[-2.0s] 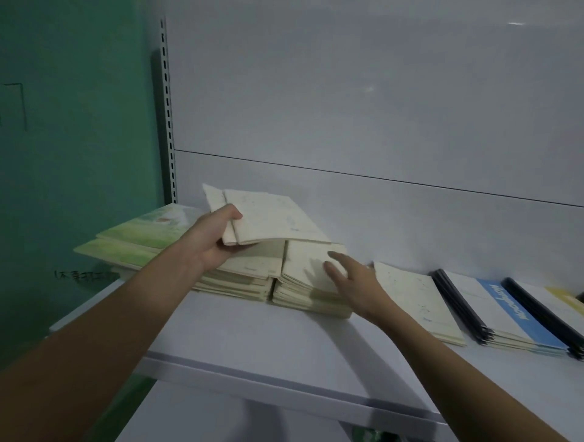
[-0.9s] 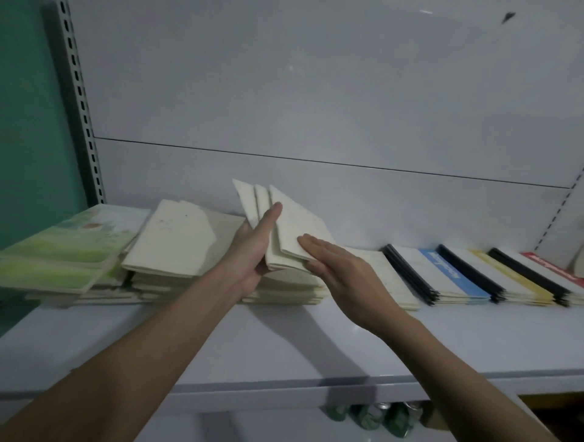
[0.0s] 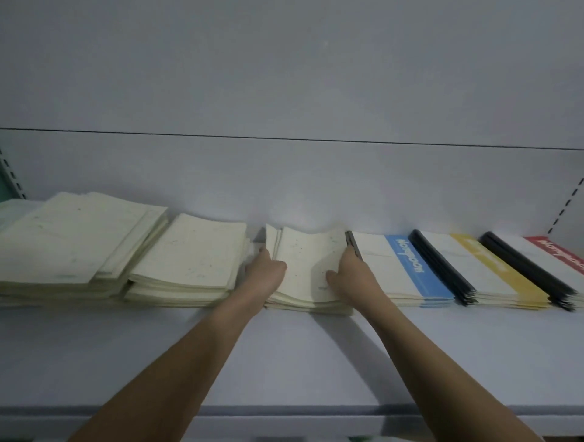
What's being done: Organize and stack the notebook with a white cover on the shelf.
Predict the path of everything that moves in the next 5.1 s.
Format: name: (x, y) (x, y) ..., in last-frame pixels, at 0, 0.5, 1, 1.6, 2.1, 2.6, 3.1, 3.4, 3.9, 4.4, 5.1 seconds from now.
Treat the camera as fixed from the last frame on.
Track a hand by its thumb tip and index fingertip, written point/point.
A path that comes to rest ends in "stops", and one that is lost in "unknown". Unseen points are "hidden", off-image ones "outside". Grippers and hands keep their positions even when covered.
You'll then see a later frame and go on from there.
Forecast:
white notebook: (310, 262) (308, 258) (298, 268) (298, 268) (298, 268) (298, 268) (298, 268) (298, 268) (298, 268) (298, 268) hidden
white notebook: (193, 251) (193, 251) (193, 251) (193, 251) (192, 213) (130, 202) (109, 217) (129, 219) (68, 186) (37, 185) (113, 193)
white notebook: hidden hidden hidden hidden hidden (163, 261) (170, 268) (181, 226) (93, 212) (84, 211) (118, 228)
white notebook: hidden hidden hidden hidden hidden hidden hidden (153, 278) (153, 278) (153, 278) (114, 221)
left hand: (282, 265)/(279, 255) (290, 269)/(292, 268) (268, 235)/(267, 217) (104, 233)/(123, 224) (115, 211)/(146, 234) (62, 213)/(67, 181) (47, 230)/(55, 198) (66, 228)/(74, 198) (75, 221)/(90, 201) (41, 221)/(49, 193) (101, 209)/(111, 201)
right hand: (333, 271)/(349, 251) (324, 269)/(339, 246) (311, 243)/(312, 220) (130, 304)/(172, 263) (167, 228)/(164, 218) (138, 308)/(188, 245) (176, 299)/(173, 292) (203, 223)/(210, 252) (117, 218)/(119, 214) (140, 317)/(171, 277) (147, 245)/(139, 238)

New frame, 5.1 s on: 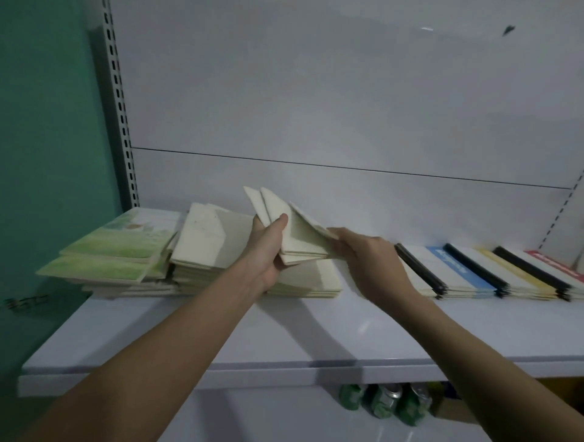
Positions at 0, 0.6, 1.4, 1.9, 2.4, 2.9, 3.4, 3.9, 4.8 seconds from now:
white notebook: (257, 205) (318, 226) hidden hidden hidden hidden hidden hidden hidden
white notebook: (290, 230) (335, 226) (361, 243) hidden hidden hidden hidden hidden hidden
white notebook: (312, 223) (374, 240) (382, 257) stops
white notebook: (308, 275) (308, 275) (308, 275) (308, 275) (308, 275) (308, 260) (297, 204) (249, 209) (252, 194)
white notebook: hidden hidden hidden hidden hidden hidden (306, 269) (310, 268) (297, 210)
left hand: (286, 215)/(284, 211) (360, 244)/(341, 237) (375, 257)/(368, 252) (351, 253)/(352, 244) (265, 296)/(280, 291) (271, 301)/(282, 303) (290, 212)/(282, 194) (238, 214)/(227, 188) (283, 196)/(279, 203)
right hand: (337, 240)/(326, 236) (403, 250)/(395, 252) (405, 268)/(404, 266) (389, 243)/(374, 242) (288, 291)/(299, 284) (317, 277)/(309, 269) (325, 261)/(341, 213) (308, 289)/(304, 284) (304, 231)/(292, 216)

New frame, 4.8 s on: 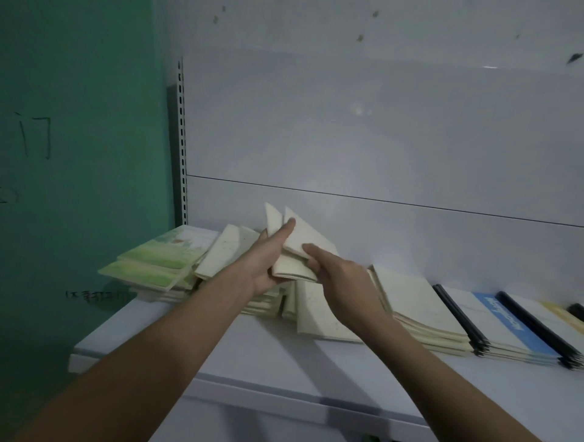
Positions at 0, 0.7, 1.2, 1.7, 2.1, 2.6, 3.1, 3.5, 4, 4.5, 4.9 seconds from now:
white notebook: (273, 221) (230, 224) (265, 242) (329, 246) (378, 256) hidden hidden hidden hidden hidden hidden
white notebook: (306, 239) (272, 247) (290, 278) (352, 251) (404, 262) hidden hidden hidden hidden hidden hidden
white notebook: (319, 314) (324, 295) (309, 271) (391, 270) (434, 290) (427, 294) (423, 297) stops
white notebook: hidden hidden hidden hidden (319, 291) (319, 291) (319, 291) (319, 291) (321, 299) (336, 299) (303, 239)
left hand: (297, 225)/(297, 231) (251, 248)/(253, 233) (282, 272)/(284, 256) (370, 273)/(359, 255) (414, 289)/(407, 273) (404, 289)/(393, 278) (360, 291)/(356, 272) (288, 324)/(299, 323) (280, 323)/(291, 331) (339, 295)/(351, 300) (292, 250)/(297, 231)
right hand: (311, 259)/(304, 244) (339, 323)/(325, 305) (331, 292)/(322, 265) (425, 278)/(416, 266) (455, 299)/(456, 281) (443, 304)/(440, 300) (450, 263)/(437, 253) (308, 315)/(316, 294) (332, 316)/(329, 314) (351, 323)/(341, 309) (327, 304)/(323, 306)

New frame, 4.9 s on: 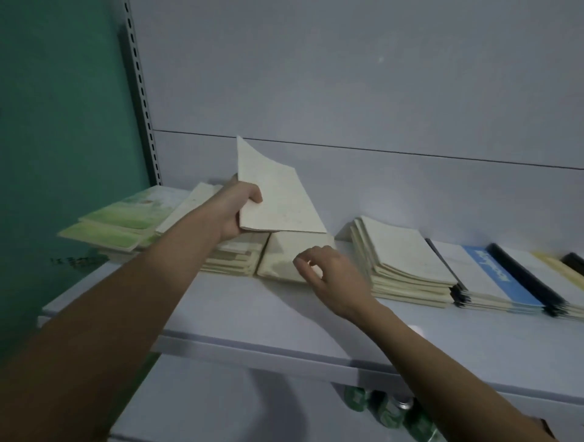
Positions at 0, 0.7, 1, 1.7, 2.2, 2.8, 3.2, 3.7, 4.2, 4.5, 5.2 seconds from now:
white notebook: (276, 193) (238, 214) (255, 220) (189, 176) (204, 173) (243, 165) (316, 161) (380, 198) hidden hidden hidden
white notebook: (292, 255) (302, 239) (275, 215) (239, 209) (255, 203) (297, 196) (337, 161) hidden hidden hidden hidden
white notebook: hidden (247, 260) (247, 260) (247, 260) (305, 259) (425, 146) (455, 176) (470, 234) (427, 248) (419, 244) (412, 245)
left hand: (259, 204)/(266, 183) (218, 219)/(230, 201) (253, 193)/(266, 212) (224, 209)/(222, 192) (241, 206)/(239, 192) (278, 188)/(282, 184) (371, 183)/(353, 177) (417, 223)/(395, 219) (374, 229)/(366, 233) (380, 227)/(383, 234) (302, 273)/(309, 272)
right hand: (296, 259)/(295, 261) (316, 231)/(308, 255) (278, 217)/(267, 217) (281, 280)/(291, 275) (283, 294)/(291, 260) (363, 165)/(343, 162) (410, 194)/(402, 168) (442, 244)/(442, 243) (442, 253)/(437, 232) (439, 250)/(432, 231) (395, 239)/(383, 236)

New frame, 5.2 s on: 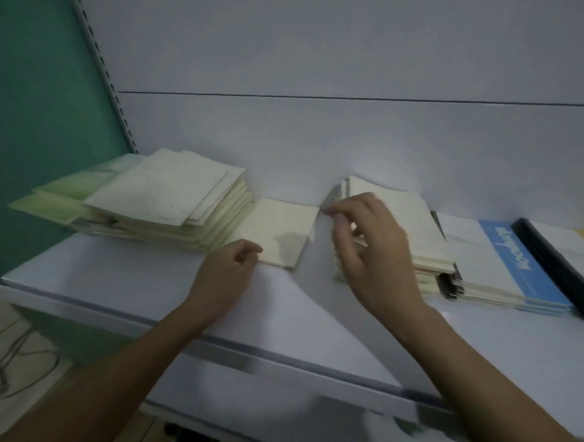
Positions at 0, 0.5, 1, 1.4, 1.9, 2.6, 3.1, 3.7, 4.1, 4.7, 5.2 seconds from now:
white notebook: (276, 232) (264, 227) (243, 222) (196, 147) (183, 172) (221, 140) (343, 145) hidden hidden hidden hidden
white notebook: hidden hidden hidden (237, 232) (249, 224) (230, 172) (387, 178) (390, 213) (401, 212) stops
white notebook: (157, 187) (157, 187) (157, 187) (157, 187) (157, 187) (157, 187) (157, 187) (157, 187) (157, 187) (167, 184) (117, 130)
left hand: (253, 251)/(263, 250) (200, 260)/(212, 266) (231, 217)/(245, 219) (152, 163)/(174, 139) (138, 181)/(165, 165) (222, 158)/(236, 160) (353, 175)/(357, 173) (364, 205)/(369, 197) (207, 157)/(223, 139) (116, 156)/(130, 151) (83, 121)/(103, 126)
right hand: (340, 214)/(330, 210) (238, 250)/(249, 249) (212, 233)/(227, 220) (222, 253)/(253, 230) (236, 244)/(245, 249) (223, 199)/(209, 189) (423, 192)/(429, 181) (419, 218)/(428, 214) (281, 158)/(273, 156) (116, 217)/(128, 178) (58, 183)/(56, 124)

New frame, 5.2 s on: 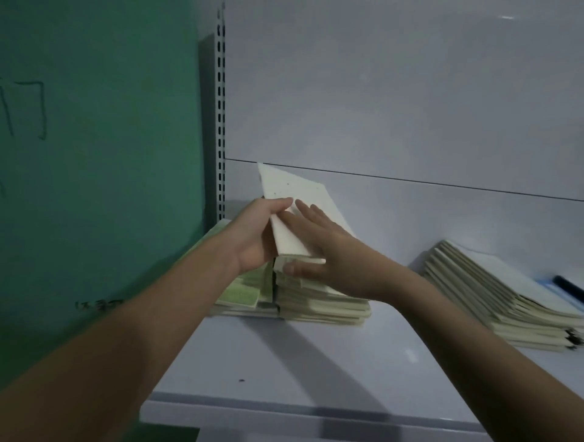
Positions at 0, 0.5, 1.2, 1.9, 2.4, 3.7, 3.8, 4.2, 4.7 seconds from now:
white notebook: (303, 208) (259, 221) (265, 205) (228, 209) (331, 213) hidden hidden hidden hidden
white notebook: hidden (325, 257) (299, 229) (286, 229) (349, 211) hidden hidden hidden hidden
white notebook: hidden hidden hidden (363, 238) (402, 244) (423, 294) (421, 294) (418, 294) (445, 291)
left hand: (296, 202)/(308, 206) (239, 214)/(242, 215) (290, 216)/(297, 226) (251, 225)/(259, 219) (369, 230)/(373, 236) (396, 298)/(383, 281) (395, 298)/(381, 280) (394, 297)/(383, 286) (350, 203)/(340, 195)
right hand: (286, 267)/(282, 206) (318, 287)/(318, 262) (299, 248)/(290, 228) (396, 233)/(373, 245) (408, 288)/(394, 259) (428, 305)/(423, 301) (428, 306)/(423, 303) (426, 304)/(422, 299) (357, 257)/(355, 237)

